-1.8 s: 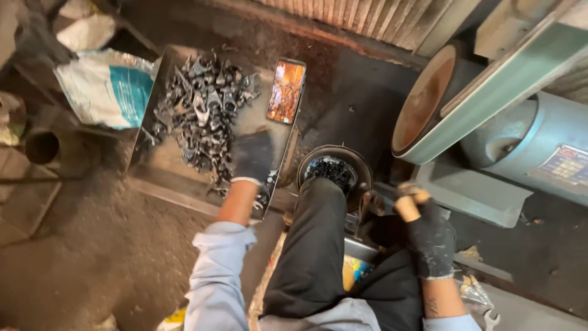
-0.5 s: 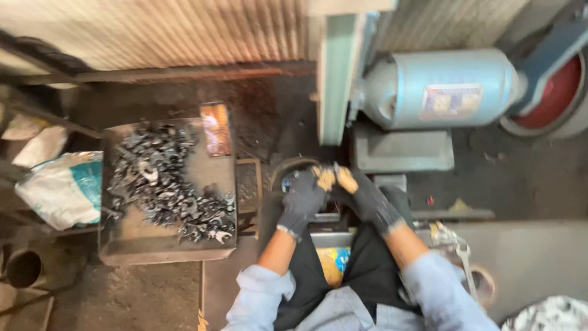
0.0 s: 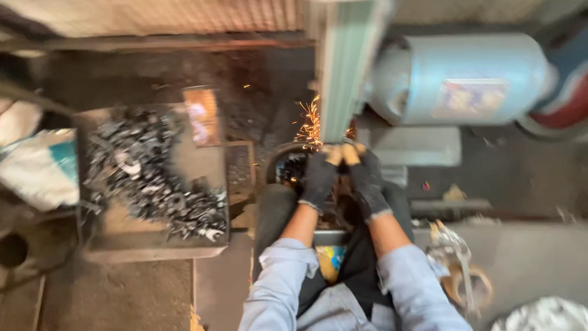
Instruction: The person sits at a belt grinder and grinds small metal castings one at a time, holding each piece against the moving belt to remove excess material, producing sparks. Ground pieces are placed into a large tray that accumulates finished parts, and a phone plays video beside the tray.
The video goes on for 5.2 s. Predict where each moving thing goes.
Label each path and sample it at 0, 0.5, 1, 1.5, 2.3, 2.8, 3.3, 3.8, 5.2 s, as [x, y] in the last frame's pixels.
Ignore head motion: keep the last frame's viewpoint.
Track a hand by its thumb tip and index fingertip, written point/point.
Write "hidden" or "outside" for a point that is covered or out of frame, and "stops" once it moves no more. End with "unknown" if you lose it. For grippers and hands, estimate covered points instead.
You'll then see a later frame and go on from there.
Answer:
small forked metal casting: [338, 146] [346, 148] [323, 144] [327, 149] [342, 148] [331, 153] [333, 171] [327, 153] [337, 152]
left hand: [330, 147]/[333, 145] [348, 162]/[343, 147] [321, 153]/[318, 151] [329, 158]/[325, 149] [338, 158]/[334, 153] [328, 158]/[341, 154] [333, 194]/[326, 161] [324, 155]/[331, 150] [315, 165]/[306, 148]
right hand: [343, 154]/[341, 152] [355, 153]/[356, 141] [324, 147]/[323, 151] [333, 149]/[323, 147] [345, 161]/[343, 158] [326, 175]/[322, 159] [330, 183]/[327, 177] [322, 168]/[318, 159] [349, 150]/[344, 144]

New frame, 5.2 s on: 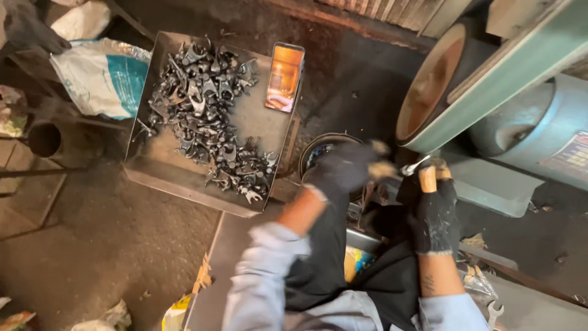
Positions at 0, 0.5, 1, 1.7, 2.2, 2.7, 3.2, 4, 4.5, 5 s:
small forked metal casting: hidden hidden [375, 194] [404, 155] [411, 152] [402, 167] [395, 154] [406, 157] [400, 181] [400, 166]
left hand: [383, 171]/[378, 150] [244, 126]/[242, 110] [374, 205]/[374, 197] [396, 159]/[401, 156] [407, 151]/[409, 149] [396, 177]/[396, 168] [396, 162]/[383, 157] [404, 156]/[401, 157] [396, 198]/[404, 169] [390, 181]/[401, 166]
right hand: [432, 169]/[425, 161] [342, 219]/[349, 202] [387, 200]/[383, 184] [412, 163]/[407, 157] [415, 155]/[407, 154] [400, 168]/[405, 158] [415, 150]/[401, 153] [414, 158]/[404, 159] [402, 189]/[395, 182] [392, 178]/[392, 161]

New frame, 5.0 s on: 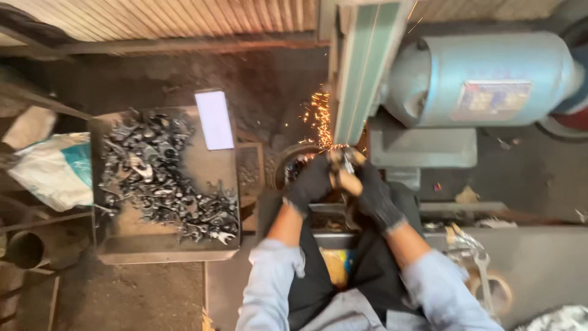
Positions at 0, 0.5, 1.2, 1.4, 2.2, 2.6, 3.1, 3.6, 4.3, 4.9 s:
small forked metal casting: [346, 161] [352, 185] [343, 165] [344, 154] [361, 151] hidden hidden hidden hidden hidden
small forked metal casting: hidden hidden hidden hidden hidden hidden [335, 193] [335, 154] [368, 145] [343, 150]
left hand: [344, 177]/[349, 160] [351, 204]/[349, 175] [355, 190]/[357, 168] [352, 178]/[356, 162] [313, 166]/[306, 155] [208, 164]/[207, 162] [335, 202]/[326, 196] [337, 157]/[338, 156] [368, 156]/[367, 146] [345, 158]/[339, 155]
right hand: [340, 175]/[336, 160] [358, 200]/[345, 190] [342, 173]/[338, 171] [341, 160]/[336, 157] [367, 152]/[365, 147] [317, 226]/[313, 206] [341, 202]/[331, 198] [343, 148]/[333, 152] [371, 150]/[374, 137] [347, 150]/[350, 158]

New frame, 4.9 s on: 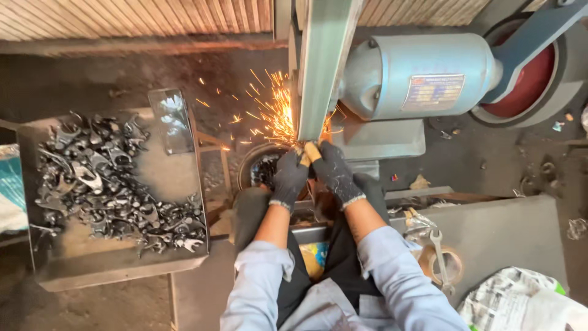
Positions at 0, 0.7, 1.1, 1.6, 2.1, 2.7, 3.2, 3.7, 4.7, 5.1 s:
small forked metal casting: [306, 146] [308, 144] [321, 142] [317, 165] [316, 160] [314, 155] [314, 163] [303, 146] hidden hidden
left hand: [308, 154]/[302, 152] [303, 151]/[307, 149] [319, 145]/[314, 145] [318, 182]/[316, 161] [313, 178]/[321, 157] [316, 166]/[321, 156] [315, 182]/[320, 159] [311, 160]/[312, 148] [194, 193]/[192, 189] [177, 179]/[173, 172]
right hand: [309, 146]/[313, 154] [310, 147]/[305, 151] [328, 144]/[321, 145] [318, 188]/[310, 166] [311, 176]/[309, 153] [310, 177]/[306, 165] [312, 174]/[311, 152] [303, 146]/[301, 152] [286, 216]/[285, 199] [281, 227]/[277, 204]

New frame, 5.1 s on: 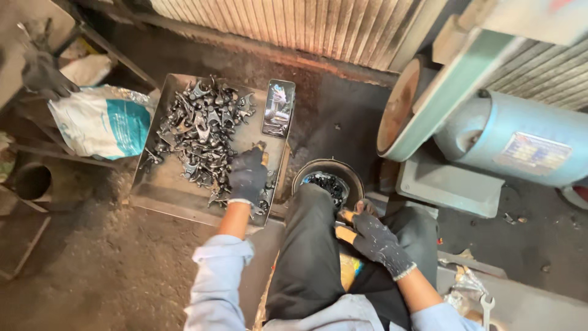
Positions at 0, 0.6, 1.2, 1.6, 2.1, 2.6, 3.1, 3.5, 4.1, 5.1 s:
small forked metal casting: [260, 147] [376, 199] [366, 208] [377, 169] [386, 174] [391, 183] [378, 171] stops
left hand: [258, 160]/[257, 153] [405, 260]/[394, 227] [371, 223]/[367, 208] [375, 177]/[364, 183] [382, 179]/[377, 175] [383, 197]/[379, 184] [375, 177]/[376, 170] [381, 180]/[375, 174] [379, 173]/[376, 171] [377, 186]/[382, 183]
right hand: [338, 232]/[339, 212] [381, 195]/[368, 199] [380, 211]/[374, 200] [379, 175]/[368, 174] [395, 177]/[390, 177] [396, 189]/[399, 178] [383, 171]/[380, 176] [389, 177]/[378, 173] [387, 173]/[379, 172] [381, 175]/[379, 170]

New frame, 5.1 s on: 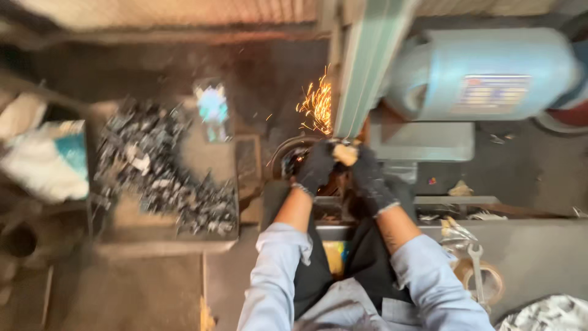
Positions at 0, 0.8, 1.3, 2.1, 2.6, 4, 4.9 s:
small forked metal casting: [343, 143] [348, 145] [348, 161] [353, 138] hidden hidden hidden
small forked metal casting: hidden hidden hidden hidden hidden [355, 137] [340, 137]
left hand: [344, 158]/[349, 153] [348, 155]/[359, 150] [353, 197]/[357, 177] [363, 144]/[369, 147] [207, 164]/[202, 153] [353, 141]/[351, 136] [337, 151]/[332, 153]
right hand: [342, 149]/[339, 142] [345, 165]/[344, 148] [345, 167]/[340, 158] [358, 150]/[359, 136] [321, 195]/[318, 186] [363, 139]/[357, 144] [343, 142]/[337, 142]

